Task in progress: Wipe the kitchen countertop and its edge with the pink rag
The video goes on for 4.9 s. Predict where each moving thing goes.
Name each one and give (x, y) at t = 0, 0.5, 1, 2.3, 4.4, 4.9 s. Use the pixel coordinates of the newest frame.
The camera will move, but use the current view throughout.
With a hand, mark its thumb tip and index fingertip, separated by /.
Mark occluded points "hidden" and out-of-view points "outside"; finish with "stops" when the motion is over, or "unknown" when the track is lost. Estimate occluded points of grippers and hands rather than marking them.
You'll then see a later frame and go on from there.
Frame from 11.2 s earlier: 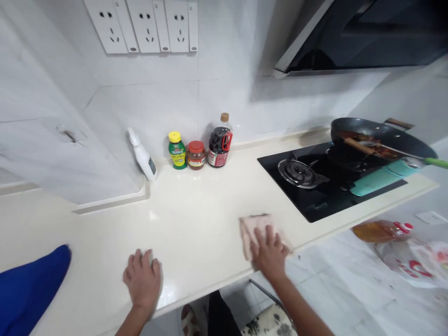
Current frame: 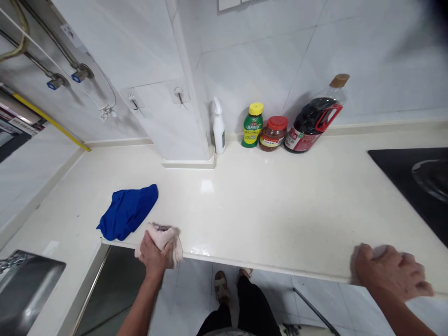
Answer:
pink rag: (161, 243) (216, 244) (297, 259) (288, 218) (324, 146) (325, 157)
left hand: (168, 241)/(151, 232) (235, 256)/(230, 233) (318, 287)/(334, 268) (312, 224)/(303, 200) unknown
right hand: (366, 252)/(382, 250) (369, 247)/(382, 246) (369, 244)/(385, 244) (368, 242)/(383, 241) (314, 145)/(315, 140) (311, 157)/(317, 152)

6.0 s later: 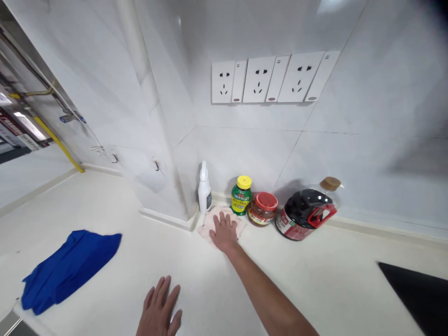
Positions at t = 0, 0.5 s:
pink rag: (221, 225) (206, 253)
right hand: (211, 230)/(215, 216) (198, 262)/(198, 246)

